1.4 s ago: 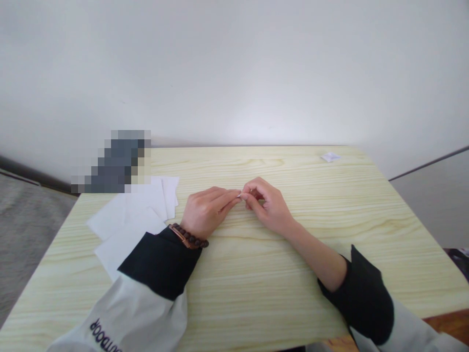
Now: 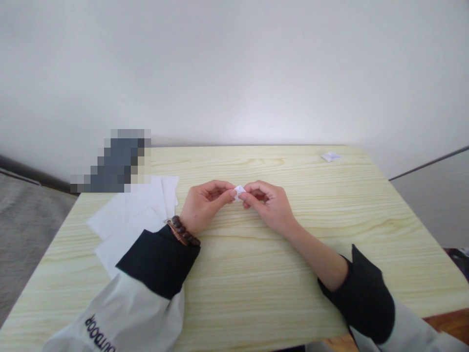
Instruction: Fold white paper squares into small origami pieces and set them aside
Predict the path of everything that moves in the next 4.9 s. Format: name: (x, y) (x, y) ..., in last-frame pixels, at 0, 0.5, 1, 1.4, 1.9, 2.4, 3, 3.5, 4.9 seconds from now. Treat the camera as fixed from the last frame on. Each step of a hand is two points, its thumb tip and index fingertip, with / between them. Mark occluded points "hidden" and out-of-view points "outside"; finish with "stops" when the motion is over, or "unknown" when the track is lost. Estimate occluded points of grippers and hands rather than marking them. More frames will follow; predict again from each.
left hand: (240, 193)/(235, 192) (241, 193)/(240, 192) (243, 197)/(238, 191) (239, 193)/(239, 191) (238, 195)/(241, 194) (233, 187)/(234, 186) (235, 191)/(236, 181) (239, 193)/(237, 190) (239, 195)/(235, 192)
right hand: (240, 196)/(242, 197) (241, 196)/(242, 196) (243, 196)/(241, 196) (242, 194)/(239, 194) (242, 196)/(238, 197) (244, 189)/(242, 191) (250, 187)/(245, 187) (250, 190)/(244, 190) (243, 195)/(242, 197)

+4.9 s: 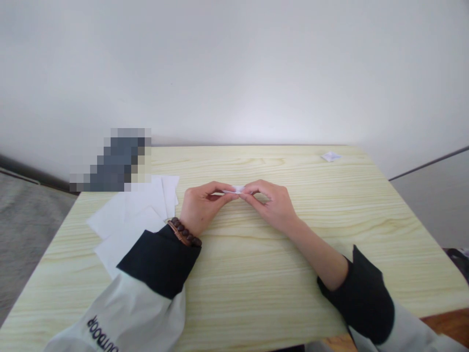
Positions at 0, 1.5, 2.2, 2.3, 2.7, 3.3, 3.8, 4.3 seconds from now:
left hand: (240, 195)/(235, 191) (235, 191)/(233, 189) (234, 191)/(234, 187) (232, 189)/(234, 186) (241, 198)/(237, 194) (234, 192)/(237, 192) (235, 200)/(241, 180) (233, 199)/(242, 194)
right hand: (243, 195)/(243, 197) (241, 199)/(242, 197) (246, 194)/(240, 210) (247, 194)/(242, 209) (243, 202)/(241, 204) (247, 197)/(240, 212) (246, 192)/(242, 195) (243, 198)/(240, 199)

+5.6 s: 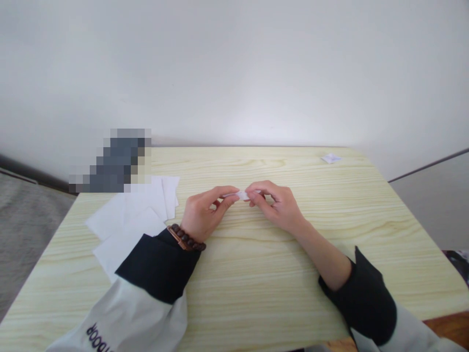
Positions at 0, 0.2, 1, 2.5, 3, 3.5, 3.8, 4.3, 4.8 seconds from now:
small white origami boat: (243, 196) (241, 198) (242, 195) (240, 204) (239, 204) (238, 205) (239, 204) (239, 199) (238, 192)
left hand: (237, 198)/(238, 193) (235, 194)/(235, 194) (236, 195)/(237, 193) (237, 205)/(239, 205) (237, 206)/(237, 207) (237, 208)/(238, 205) (237, 206)/(237, 205) (236, 203)/(240, 198) (231, 197)/(228, 190)
right hand: (251, 196)/(245, 194) (247, 203)/(244, 198) (251, 200)/(247, 204) (243, 204)/(240, 206) (242, 206)/(240, 205) (242, 208)/(241, 205) (242, 207)/(242, 205) (243, 204)/(242, 199) (251, 192)/(248, 193)

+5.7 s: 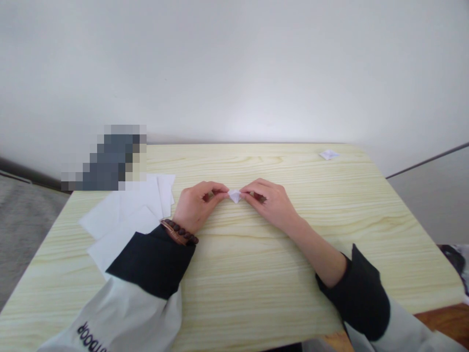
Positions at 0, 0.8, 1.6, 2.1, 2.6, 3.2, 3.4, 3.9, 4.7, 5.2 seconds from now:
small white origami boat: (234, 196) (233, 194) (234, 193) (236, 193) (235, 191) (301, 168) (324, 168) (334, 165) stops
left hand: (230, 193)/(228, 192) (227, 193)/(226, 188) (226, 193)/(225, 190) (230, 196)/(231, 189) (229, 194)/(229, 190) (249, 199)/(247, 180) (254, 196)/(250, 178) unknown
right hand: (243, 196)/(240, 195) (244, 193)/(239, 192) (249, 192)/(247, 186) (245, 190)/(242, 191) (246, 187)/(245, 190) (312, 164)/(307, 169) (335, 165)/(330, 167) (344, 164)/(340, 167) (287, 172)/(288, 170) (233, 183)/(231, 171)

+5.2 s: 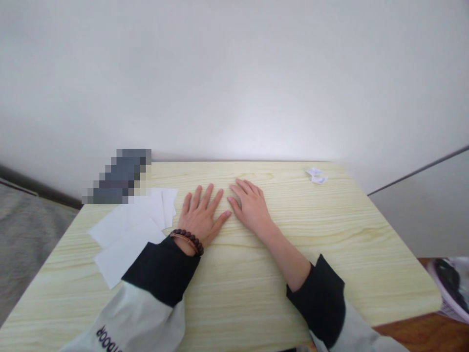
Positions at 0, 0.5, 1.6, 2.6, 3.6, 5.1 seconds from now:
white paper square: (125, 252) (125, 252) (147, 233) (223, 201) (227, 208) (226, 211)
left hand: (229, 212)/(223, 191) (207, 215)/(211, 202) (155, 217)/(154, 219) (226, 202)/(227, 199) (227, 202)/(223, 197) (223, 197)/(225, 201)
right hand: (230, 197)/(229, 186) (230, 200)/(229, 189) (231, 200)/(231, 189) (234, 201)/(233, 200) (236, 200)/(230, 196) (233, 204)/(231, 202)

